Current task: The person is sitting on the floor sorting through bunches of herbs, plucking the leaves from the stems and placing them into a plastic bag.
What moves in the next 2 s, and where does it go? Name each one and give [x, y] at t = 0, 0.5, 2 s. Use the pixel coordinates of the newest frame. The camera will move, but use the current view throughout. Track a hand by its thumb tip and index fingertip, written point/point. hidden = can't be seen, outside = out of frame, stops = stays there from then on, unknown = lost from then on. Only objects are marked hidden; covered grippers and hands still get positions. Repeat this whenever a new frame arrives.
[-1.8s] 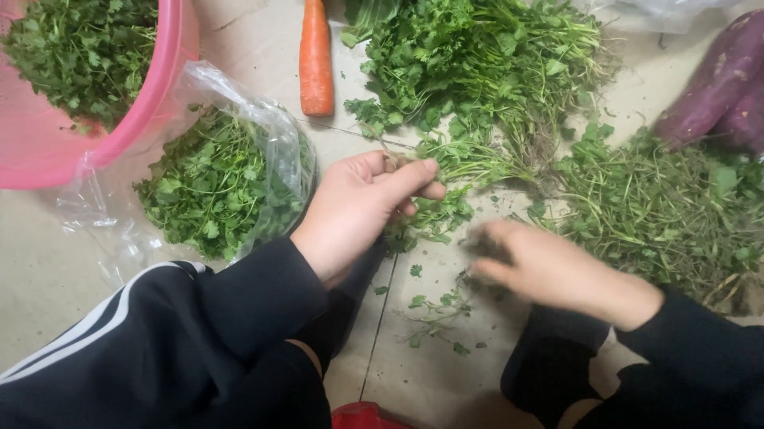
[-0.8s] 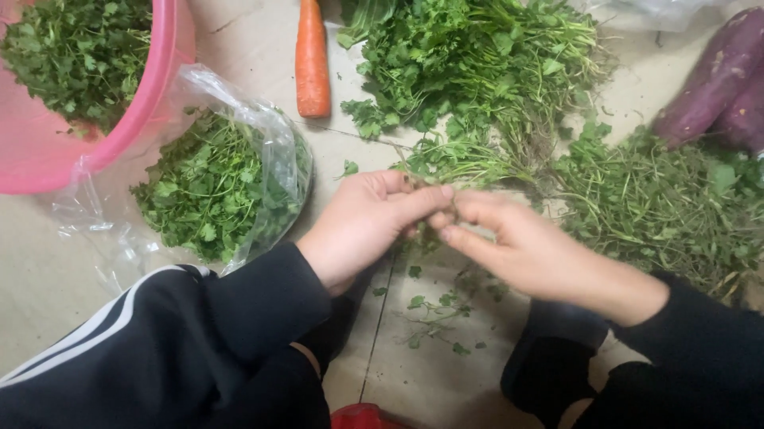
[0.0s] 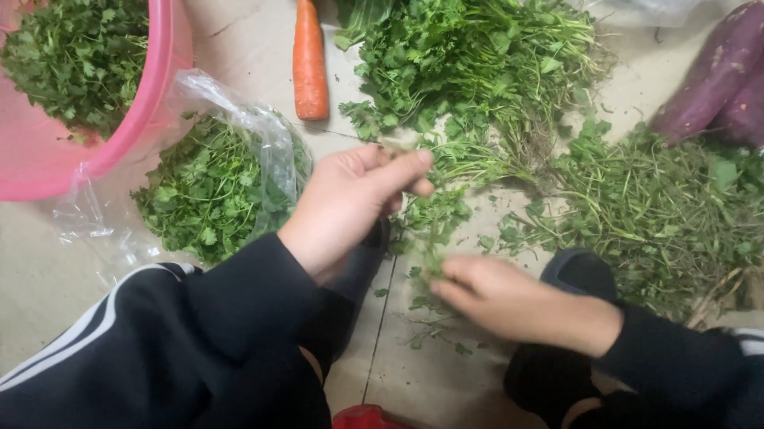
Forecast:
small bunch of cilantro: [418, 205] [425, 229] [418, 250]
left hand: [422, 164]/[420, 180] [437, 186]/[443, 200] [443, 220]/[457, 235]
right hand: [443, 287]/[444, 296] [460, 234]/[441, 209] [470, 200]/[440, 206]

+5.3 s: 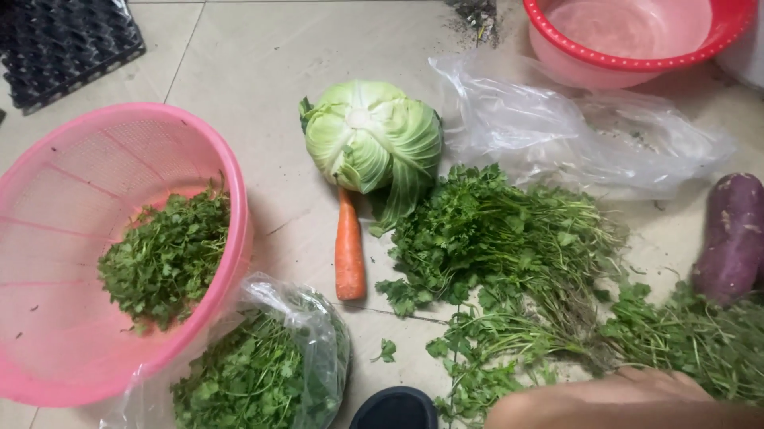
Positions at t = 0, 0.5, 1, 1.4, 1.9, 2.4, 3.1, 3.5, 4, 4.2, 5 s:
leafy cilantro sprig: [507, 341] [507, 341] [507, 341] [474, 370] [453, 384] [459, 389] [460, 379] [453, 393] [447, 402] stops
right hand: [595, 393]/[579, 392] [588, 389]/[585, 379] [577, 369]/[584, 351] [571, 354]/[577, 347] [570, 357]/[570, 345] [569, 367]/[568, 352] [549, 377]/[554, 367] [545, 397]/[538, 376] [538, 406]/[534, 387] [537, 409]/[534, 391] [534, 414]/[530, 395]

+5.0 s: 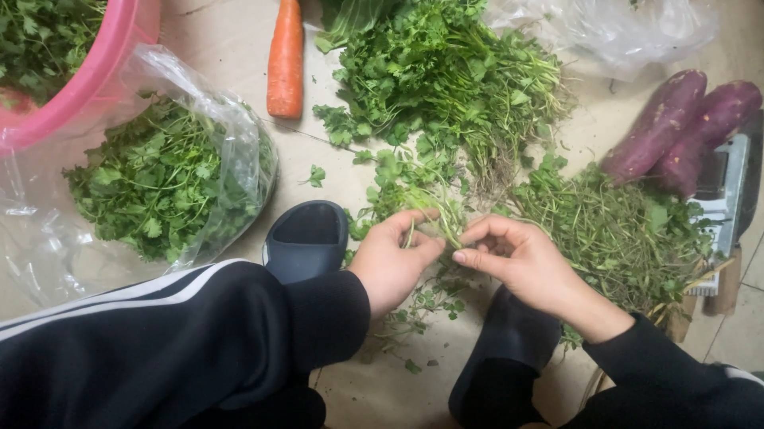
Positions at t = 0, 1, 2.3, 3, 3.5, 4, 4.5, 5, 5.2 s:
leafy cilantro sprig: [432, 209] [424, 214] [412, 209] [408, 205] [437, 140] [437, 131] [443, 175] [446, 180] [431, 176]
left hand: [442, 247]/[435, 223] [443, 254]/[431, 245] [432, 240]/[416, 265] [440, 234]/[430, 252] [493, 215]/[501, 198] [483, 198]/[492, 182] [476, 236]/[461, 247] [472, 240]/[461, 249] [467, 224]/[451, 240]
right hand: [457, 260]/[458, 245] [460, 262]/[457, 248] [451, 267]/[444, 245] [473, 246]/[471, 224] [485, 239]/[487, 248] [486, 238]/[482, 224] [493, 209]/[476, 202] [499, 212]/[484, 212] [525, 194]/[506, 203]

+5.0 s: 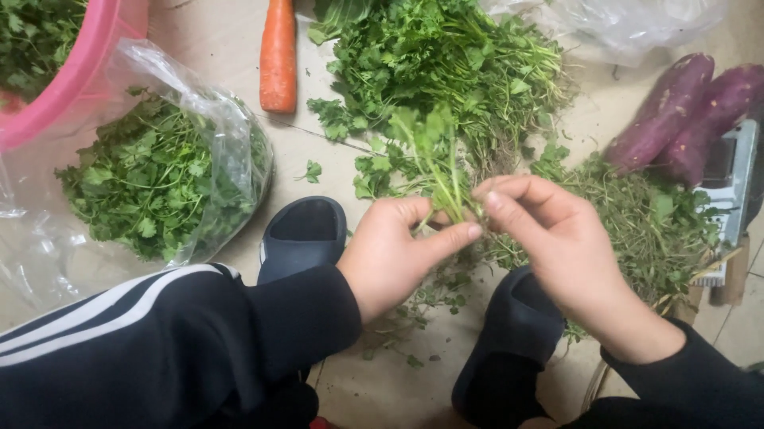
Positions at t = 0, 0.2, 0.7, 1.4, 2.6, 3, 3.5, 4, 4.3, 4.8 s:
leafy cilantro sprig: [442, 173] [426, 170] [412, 162] [426, 172] [400, 168] [418, 177] [459, 156] [492, 151] [490, 150] [455, 151]
left hand: [468, 233]/[458, 243] [463, 217]/[448, 234] [447, 203]/[441, 222] [457, 218]/[449, 234] [444, 198]/[438, 223] [459, 218]/[448, 233] [456, 219]/[455, 219] [468, 248]/[461, 259] [417, 296]/[440, 273] [457, 235]/[493, 214]
right hand: [496, 205]/[480, 205] [522, 186]/[503, 195] [496, 240]/[489, 242] [470, 241]/[462, 228] [462, 298]/[469, 281] [476, 243]/[474, 219] [482, 240]/[471, 232] [500, 215]/[482, 223] [498, 221]/[482, 218] [488, 238]/[471, 219]

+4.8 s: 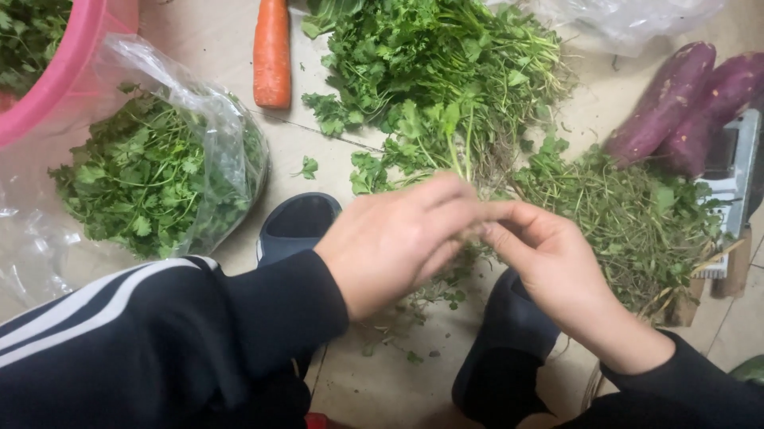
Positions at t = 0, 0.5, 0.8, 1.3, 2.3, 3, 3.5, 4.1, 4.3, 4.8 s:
leafy cilantro sprig: [451, 145] [400, 169] [402, 164] [402, 163] [374, 85] [379, 243] [370, 220] [402, 229] [404, 225] [398, 216]
left hand: [453, 232]/[490, 210] [430, 232]/[434, 218] [426, 236]/[423, 227] [436, 216]/[440, 211] [387, 51]/[399, 73] [417, 215]/[421, 229] [393, 188]/[401, 189] [422, 238]/[425, 230] [423, 234]/[422, 234] [418, 217]/[418, 223]
right hand: [486, 233]/[470, 214] [471, 245]/[466, 236] [469, 242]/[470, 231] [497, 204]/[486, 197] [466, 213]/[466, 210] [446, 208]/[453, 210] [457, 233]/[459, 229] [456, 240]/[454, 236] [464, 233]/[458, 224] [479, 221]/[470, 224]

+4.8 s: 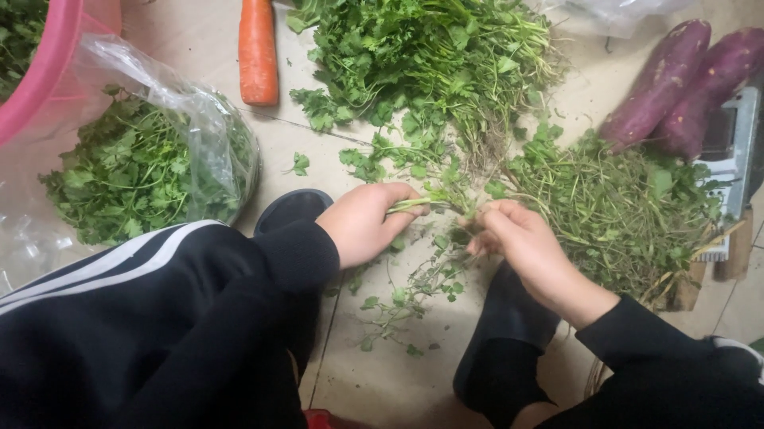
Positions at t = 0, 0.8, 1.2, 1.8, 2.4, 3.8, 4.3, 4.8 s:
leafy cilantro sprig: [396, 212] [399, 224] [401, 227] [404, 236] [406, 237] [352, 176] [310, 145] [126, 66]
cilantro sprig with root: [434, 174] [434, 174] [434, 174] [434, 174] [434, 174] [443, 175] [445, 170] [445, 160]
left hand: [416, 212]/[417, 218] [411, 223]/[420, 223] [412, 229]/[416, 232] [413, 239]/[413, 244] [410, 241]/[408, 245] [347, 115]/[366, 125] [292, 66]/[318, 70] outside
right hand: [480, 215]/[471, 218] [453, 250]/[450, 250] [461, 238]/[458, 237] [452, 246]/[447, 241] [451, 241]/[447, 259] [495, 207]/[502, 198] [500, 203]/[497, 189] [504, 200]/[505, 192]

